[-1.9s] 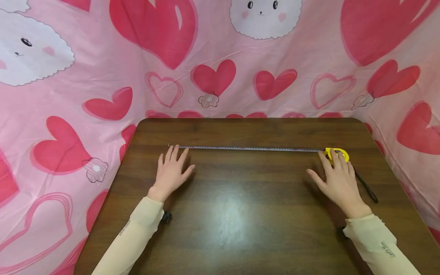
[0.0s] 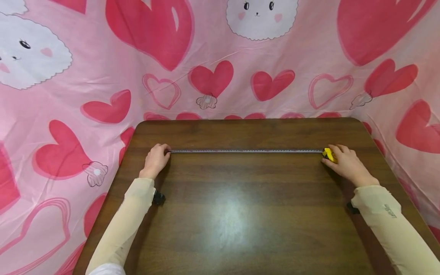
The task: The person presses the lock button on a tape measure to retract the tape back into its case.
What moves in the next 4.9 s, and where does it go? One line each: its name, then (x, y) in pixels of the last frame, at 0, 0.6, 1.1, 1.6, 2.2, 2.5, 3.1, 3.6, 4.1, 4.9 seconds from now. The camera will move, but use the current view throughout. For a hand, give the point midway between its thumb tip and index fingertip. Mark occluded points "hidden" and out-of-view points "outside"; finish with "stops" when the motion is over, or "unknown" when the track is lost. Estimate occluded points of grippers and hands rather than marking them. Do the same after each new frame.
yellow tape measure: (331, 156) (334, 158) (338, 159) (339, 159) (340, 161) (340, 162) (339, 162) (336, 162) (331, 163) (325, 160)
left hand: (168, 152) (166, 153) (165, 152) (166, 151) (165, 152) (165, 153) (168, 154) (170, 155) (174, 154) (177, 153)
right hand: (328, 153) (331, 163) (336, 165) (340, 169) (340, 162) (340, 163) (339, 163) (336, 163) (332, 164) (326, 161)

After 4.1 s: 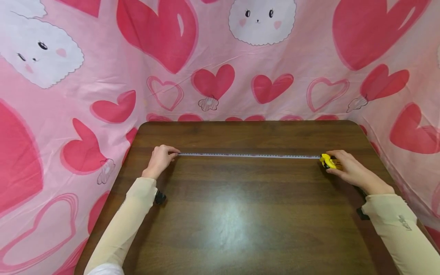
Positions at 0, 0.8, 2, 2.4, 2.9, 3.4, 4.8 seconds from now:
yellow tape measure: (329, 162) (323, 160) (318, 162) (316, 162) (313, 161) (310, 161) (301, 163)
left hand: (177, 154) (179, 153) (184, 156) (188, 156) (190, 156) (193, 156) (201, 156)
right hand: (330, 164) (324, 161) (319, 163) (317, 163) (313, 162) (310, 163) (300, 164)

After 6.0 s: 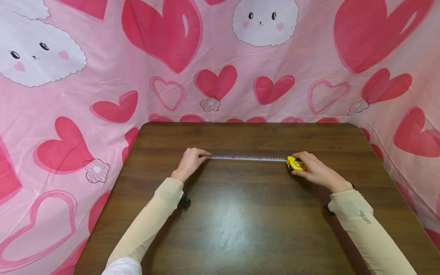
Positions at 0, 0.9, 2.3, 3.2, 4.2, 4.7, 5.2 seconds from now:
yellow tape measure: (295, 164) (291, 165) (284, 167) (278, 166) (274, 167) (270, 166) (267, 167)
left hand: (210, 156) (216, 158) (222, 160) (227, 160) (235, 161) (240, 162) (243, 163)
right hand: (294, 165) (289, 166) (281, 168) (276, 167) (271, 167) (267, 168) (264, 169)

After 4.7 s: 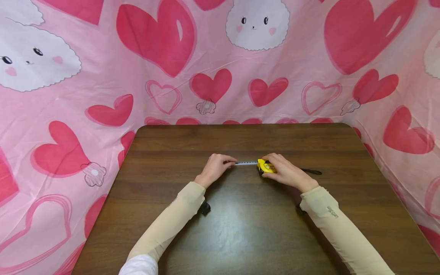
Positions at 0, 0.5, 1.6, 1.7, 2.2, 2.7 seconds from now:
yellow tape measure: (265, 167) (263, 167) (257, 170) (257, 169) (257, 170) (262, 169)
left hand: (236, 163) (240, 164) (249, 165) (249, 165) (250, 164) (245, 166)
right hand: (263, 169) (260, 169) (254, 172) (254, 173) (254, 173) (261, 172)

